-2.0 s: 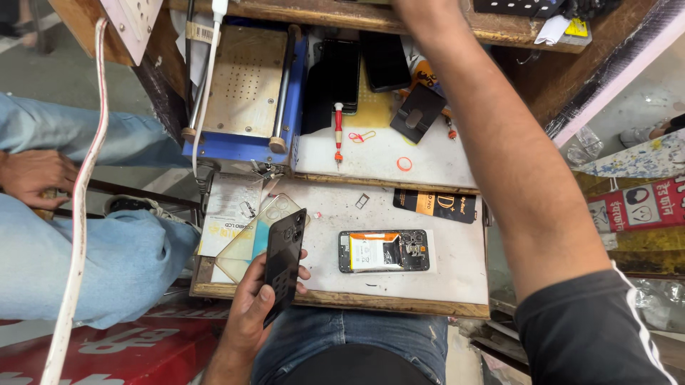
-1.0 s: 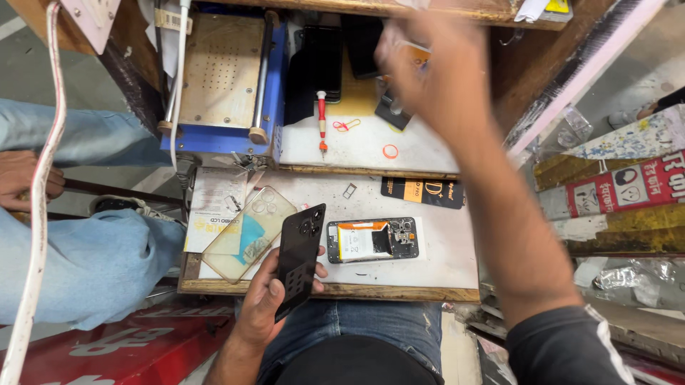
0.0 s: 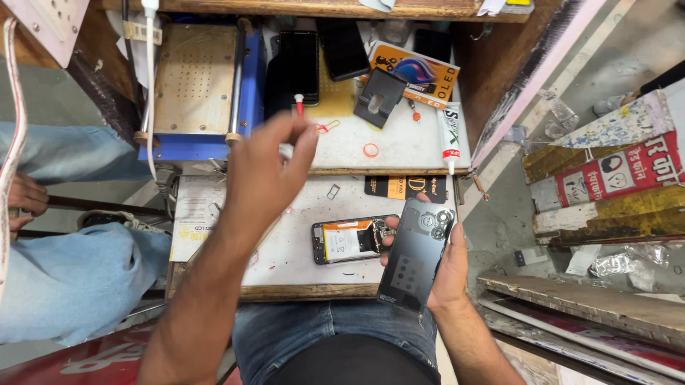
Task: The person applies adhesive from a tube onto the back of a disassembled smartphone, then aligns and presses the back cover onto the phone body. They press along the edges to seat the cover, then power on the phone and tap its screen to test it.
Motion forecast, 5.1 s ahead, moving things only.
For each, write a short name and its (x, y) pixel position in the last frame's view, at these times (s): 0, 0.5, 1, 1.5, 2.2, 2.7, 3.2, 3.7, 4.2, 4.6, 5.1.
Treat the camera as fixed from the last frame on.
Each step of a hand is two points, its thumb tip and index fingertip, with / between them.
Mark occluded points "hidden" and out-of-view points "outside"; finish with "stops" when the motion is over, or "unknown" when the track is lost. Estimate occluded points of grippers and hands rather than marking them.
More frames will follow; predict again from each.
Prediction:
black phone back cover: (416, 255) (451, 268) (462, 262) (391, 236) (414, 241) (419, 246) (419, 232) (406, 239) (404, 242) (397, 244) (390, 244)
white cleaning cloth: (377, 5) outside (295, 0) (253, 326) (257, 305) (278, 317) (296, 327) (289, 330) (292, 320) (294, 311) (298, 298)
left hand: (313, 134)/(313, 131) (409, 5)/outside outside (220, 324)/(218, 315) (268, 320)/(278, 303) (294, 360)/(295, 354) (295, 323)/(290, 321) (284, 329)/(274, 329) (279, 326)/(266, 330) (281, 335)/(264, 341) (308, 282)/(305, 288)
right hand: (460, 223)/(419, 198) (504, 237)/(456, 209) (511, 232)/(464, 205) (422, 200)/(384, 184) (454, 206)/(409, 185) (466, 210)/(415, 186) (462, 196)/(414, 174) (445, 207)/(400, 186) (445, 210)/(397, 189) (436, 212)/(388, 192) (429, 208)/(378, 196)

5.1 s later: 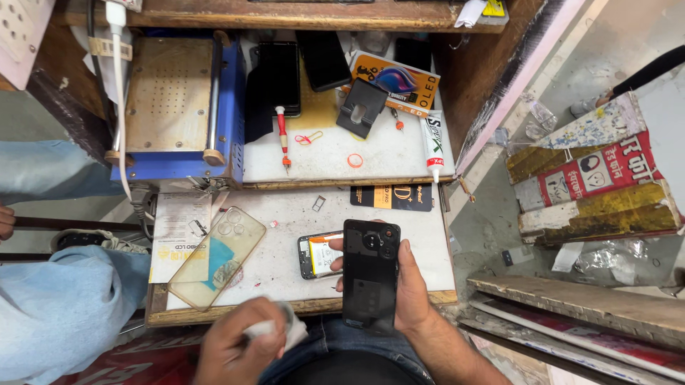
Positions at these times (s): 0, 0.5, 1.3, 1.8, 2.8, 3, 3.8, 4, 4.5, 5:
black phone back cover: (370, 275) (361, 274) (343, 252) (325, 256) (324, 256) (318, 259) (310, 268) (311, 262) (307, 266) (321, 280)
white cleaning cloth: (278, 329) (341, 270) (316, 307) (308, 267) (299, 299) (288, 301) (259, 302) (269, 278) (273, 277) (264, 271)
left hand: (284, 322)/(282, 326) (354, 269)/(353, 254) (326, 268)/(332, 265) (319, 262)/(317, 246) (309, 272)/(314, 266) (305, 272)/(309, 266) (292, 287)/(295, 282) (288, 278)/(283, 269) (290, 287)/(290, 280) (275, 269)/(269, 261)
right hand: (409, 237)/(356, 223) (376, 274)/(356, 235) (332, 283)/(343, 245) (339, 272)/(328, 243) (311, 288)/(329, 250) (307, 293)/(324, 252) (299, 304)/(309, 258) (301, 298)/(311, 254) (299, 302)/(307, 256) (348, 232)/(293, 243)

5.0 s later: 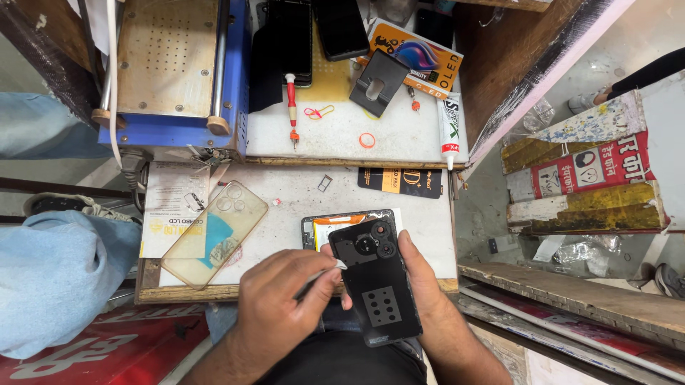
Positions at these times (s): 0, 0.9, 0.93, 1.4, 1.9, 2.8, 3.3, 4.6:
black phone back cover: (376, 281) (386, 256) (390, 257) (385, 247) (369, 249) (365, 268) (364, 266) (305, 211)
white cleaning cloth: (324, 274) (353, 280) (353, 289) (337, 291) (322, 293) (332, 309) hidden (192, 221)
left hand: (336, 271)/(330, 263) (378, 273)/(378, 260) (375, 272)/(376, 260) (360, 271)/(365, 260) (330, 256)/(339, 251) (345, 285)/(353, 280) (352, 283)/(352, 278) (304, 227)/(311, 225)
right hand: (409, 227)/(341, 235) (393, 275)/(399, 224) (387, 275)/(402, 225) (357, 281)/(399, 232) (338, 280)/(378, 236) (352, 307)/(378, 251) (358, 303)/(371, 252) (359, 261)/(349, 259)

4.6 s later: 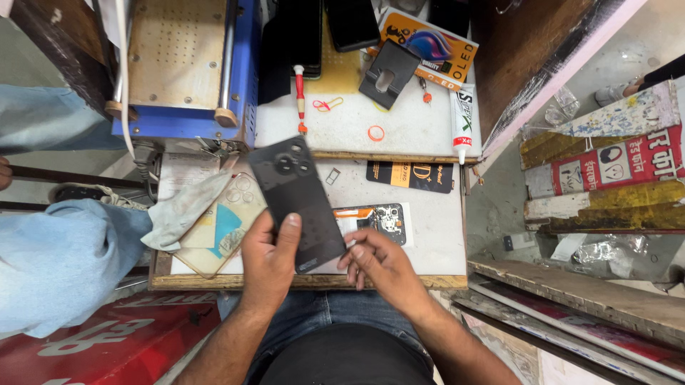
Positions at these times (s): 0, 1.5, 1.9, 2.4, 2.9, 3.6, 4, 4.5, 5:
black phone back cover: (296, 203) (321, 240) (316, 240) (344, 238) (310, 222) (260, 227) (301, 253) (315, 268) (290, 254)
left hand: (294, 218)/(303, 217) (288, 234)/(343, 231) (281, 235)/(342, 233) (335, 275)/(341, 220) (296, 251)/(323, 207) (210, 225)/(292, 204) (254, 245)/(336, 245) (279, 273)/(335, 256) (244, 244)/(320, 240)
right hand: (351, 254)/(343, 252) (350, 232)/(342, 240) (348, 239)/(334, 236) (354, 239)/(356, 231) (337, 251)/(338, 249) (505, 246)/(505, 239) (432, 248)/(426, 232) (349, 260)/(345, 257) (557, 244)/(541, 241)

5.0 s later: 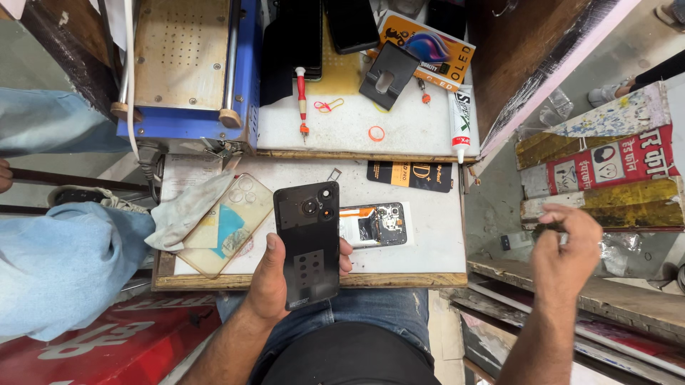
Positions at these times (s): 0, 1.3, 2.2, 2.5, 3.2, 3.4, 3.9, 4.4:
black phone back cover: (308, 245) (354, 278) (326, 253) (319, 242) (362, 267) (365, 268) (395, 277) (366, 257)
left hand: (266, 235)/(336, 232) (326, 277)/(374, 264) (296, 252)/(348, 248) (286, 233)/(344, 237) (334, 263)/(379, 252) (341, 264)/(382, 253) (373, 268)/(405, 266) (341, 245)/(383, 251)
right hand: (560, 235)/(545, 232) (364, 257)/(365, 235) (460, 217)/(465, 230) (564, 226)/(547, 220) (401, 226)/(396, 213) (404, 229)/(405, 223) (499, 221)/(485, 223) (467, 223)/(470, 219)

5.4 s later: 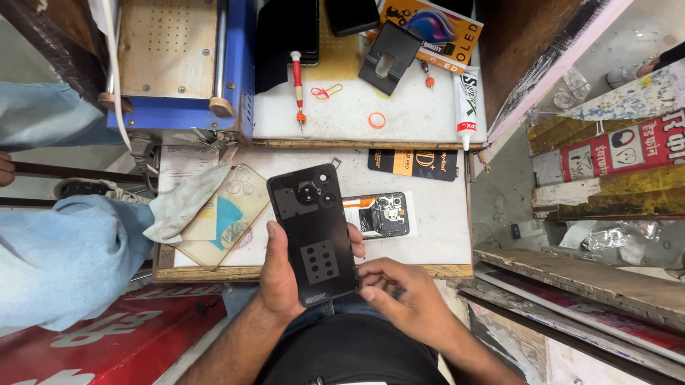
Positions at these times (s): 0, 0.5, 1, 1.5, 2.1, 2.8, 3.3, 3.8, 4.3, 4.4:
black phone back cover: (314, 234) (299, 225) (310, 228) (293, 224) (295, 234) (290, 237) (349, 285) (268, 212) stops
left hand: (265, 223)/(344, 224) (248, 233)/(336, 216) (262, 234)/(347, 226) (244, 221)/(327, 216) (244, 235)/(329, 228) (234, 239)/(323, 237) (328, 267)/(370, 268) (245, 235)/(318, 203) (208, 222)/(293, 197) (210, 226)/(292, 196)
right hand: (365, 291)/(362, 280) (351, 272)/(343, 277) (357, 250)/(354, 248) (355, 265)/(344, 256) (355, 271)/(344, 263) (349, 280)/(338, 262) (379, 244)/(374, 225) (343, 238)/(336, 229) (342, 250)/(327, 224) (341, 248)/(326, 225)

